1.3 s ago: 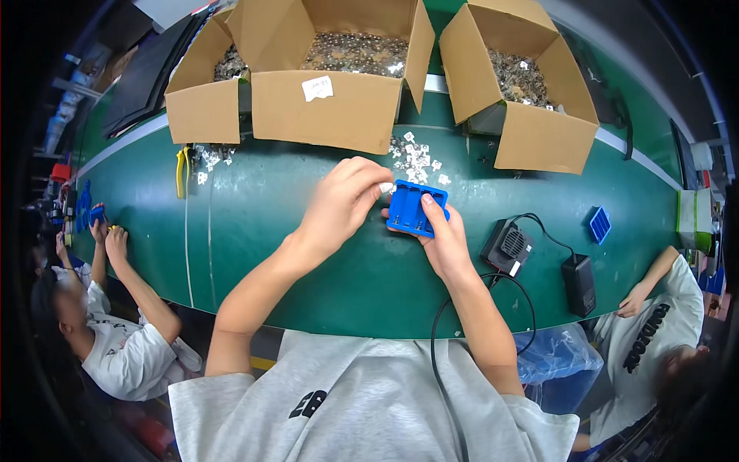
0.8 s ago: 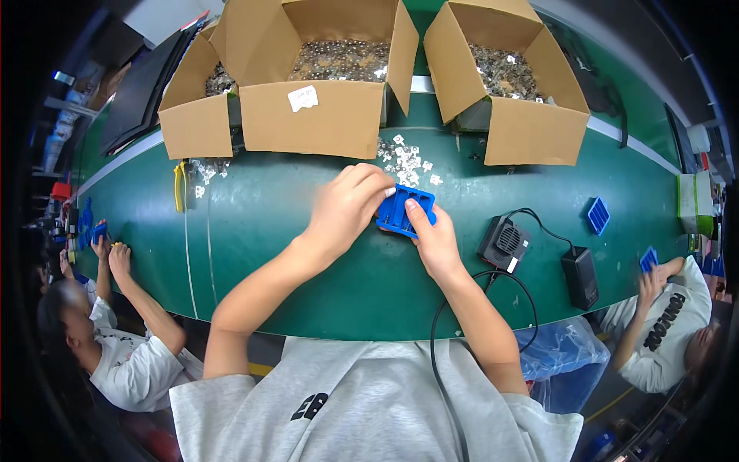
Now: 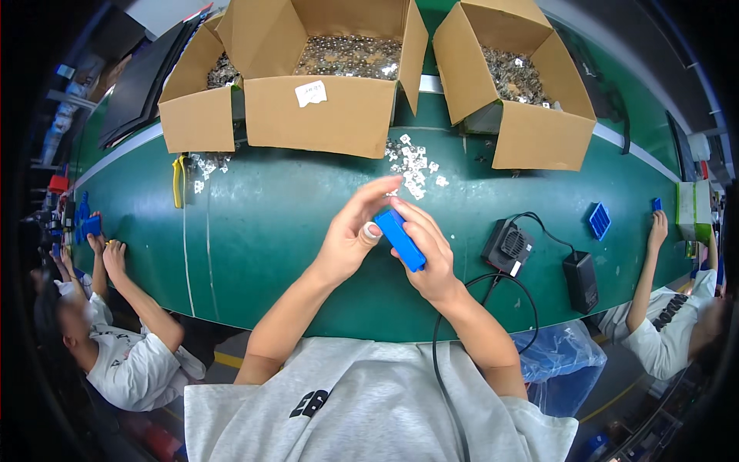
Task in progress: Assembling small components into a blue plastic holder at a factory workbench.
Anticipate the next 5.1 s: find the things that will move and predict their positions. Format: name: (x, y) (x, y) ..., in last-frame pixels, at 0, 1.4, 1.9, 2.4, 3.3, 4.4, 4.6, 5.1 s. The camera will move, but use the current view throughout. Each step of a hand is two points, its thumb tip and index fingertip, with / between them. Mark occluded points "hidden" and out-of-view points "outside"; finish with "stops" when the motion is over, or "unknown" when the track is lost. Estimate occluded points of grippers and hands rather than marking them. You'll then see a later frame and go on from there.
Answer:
blue plastic battery holder: (400, 239) (394, 228) (397, 237) (395, 230) (366, 239) (429, 199) (419, 210) (377, 308)
left hand: (380, 223)/(397, 204) (365, 206)/(383, 192) (377, 224)/(395, 206) (380, 218)/(389, 208) (445, 140)/(445, 137) (482, 37)/(487, 31) (479, 37)/(482, 27) (475, 153)/(483, 138)
right hand: (388, 245)/(402, 218) (386, 237)/(393, 212) (387, 245)/(397, 220) (383, 244)/(395, 212) (365, 229)/(352, 237) (458, 179)/(419, 186) (431, 188)/(409, 198) (360, 307)/(360, 301)

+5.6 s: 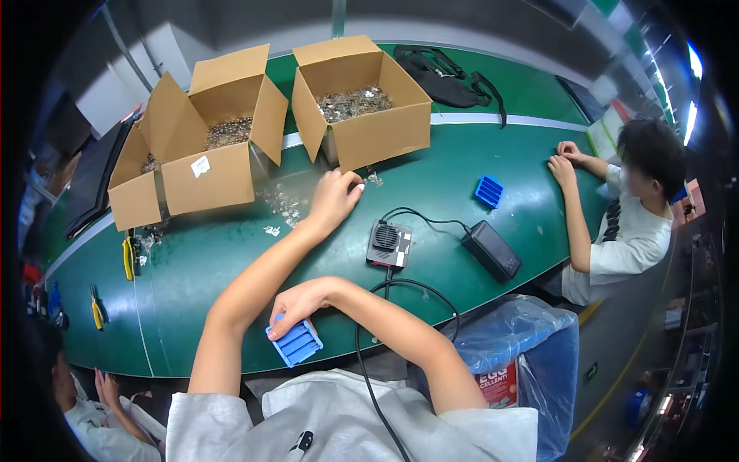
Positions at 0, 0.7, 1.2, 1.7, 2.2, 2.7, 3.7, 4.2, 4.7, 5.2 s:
blue plastic battery holder: (296, 341) (269, 258) (266, 250) (274, 255) (274, 258) (272, 263) (276, 266) (275, 264) (276, 268) (278, 272)
left hand: (360, 187)/(358, 181) (253, 251)/(256, 240) (241, 243)/(242, 241) (256, 249)/(255, 242) (259, 249)/(258, 243) (264, 253)/(263, 245) (266, 255)/(265, 245) (267, 256)/(265, 244) stops
right hand: (271, 336)/(289, 341) (271, 238)/(266, 241) (273, 232)/(270, 229) (281, 242)/(275, 243) (279, 246)/(273, 245) (277, 252)/(270, 249) (281, 252)/(273, 250) (280, 249)/(272, 251) (281, 250)/(279, 253) (281, 251)/(281, 252)

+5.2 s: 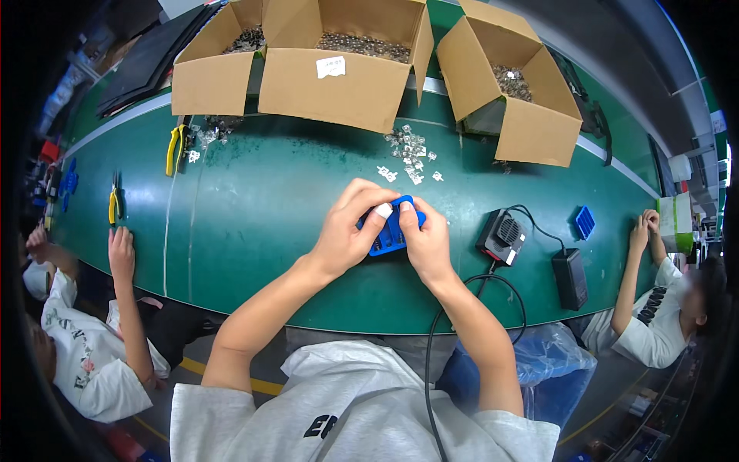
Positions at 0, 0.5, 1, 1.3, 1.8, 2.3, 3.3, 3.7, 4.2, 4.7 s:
blue plastic battery holder: (390, 226) (364, 234) (373, 255) (382, 256) (374, 252) (269, 289) (342, 272) (357, 266) (376, 268) (400, 243)
small metal contact plate: hidden hidden hidden (209, 127) (339, 172) hidden hidden hidden hidden hidden
left hand: (385, 210)/(395, 196) (253, 144)/(254, 136) (221, 126)/(213, 125) (208, 128)/(205, 126) (326, 173)/(329, 168) (370, 190)/(373, 189) (253, 145)/(254, 137) (213, 142)/(214, 134) (251, 152)/(254, 146) (358, 210)/(366, 198)
right hand: (401, 203)/(394, 203) (423, 181)/(396, 190) (419, 182)/(390, 192) (410, 187)/(387, 192) (413, 184)/(387, 182) (421, 184)/(400, 183) (424, 185)/(397, 188) (403, 192)/(386, 195) (396, 203)/(382, 200) (411, 191)/(392, 185)

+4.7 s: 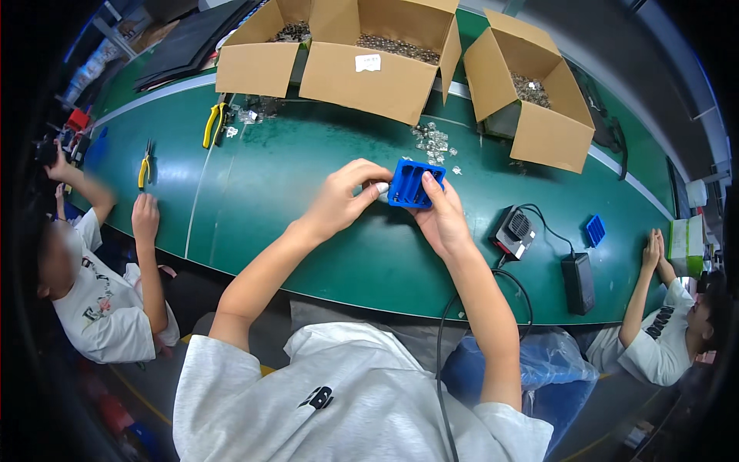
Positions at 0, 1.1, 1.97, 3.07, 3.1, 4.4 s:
blue plastic battery holder: (416, 185) (390, 192) (409, 211) (168, 129) stops
blue plastic battery holder: (593, 231) (593, 231) (593, 231) (620, 252) (618, 238) (414, 196)
left hand: (381, 187)/(389, 177) (382, 182)/(383, 174) (379, 193)/(382, 189) (322, 159)/(324, 145) (331, 162)/(333, 149) (348, 258)/(347, 252)
right hand: (430, 173)/(413, 169) (405, 189)/(392, 186) (390, 191)/(391, 195) (636, 230)/(627, 242) (636, 220)/(625, 232) (429, 179)/(391, 187)

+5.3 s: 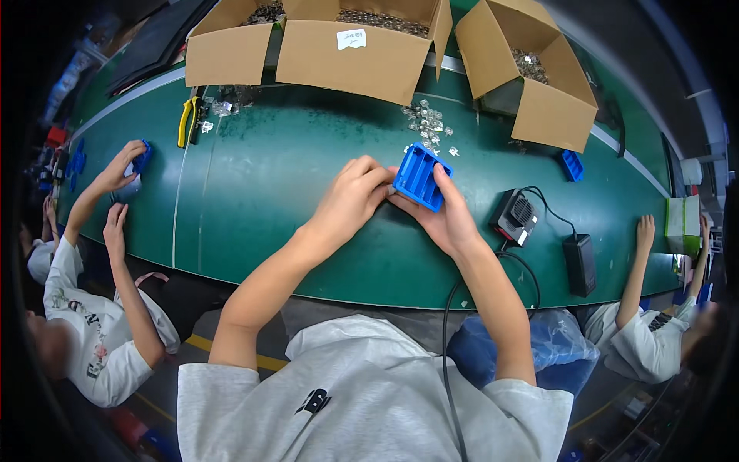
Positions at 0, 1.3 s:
blue plastic battery holder: (421, 177) (409, 193)
left hand: (388, 187)/(388, 176) (383, 170)/(385, 163)
right hand: (442, 164)/(410, 162) (443, 166)/(395, 175)

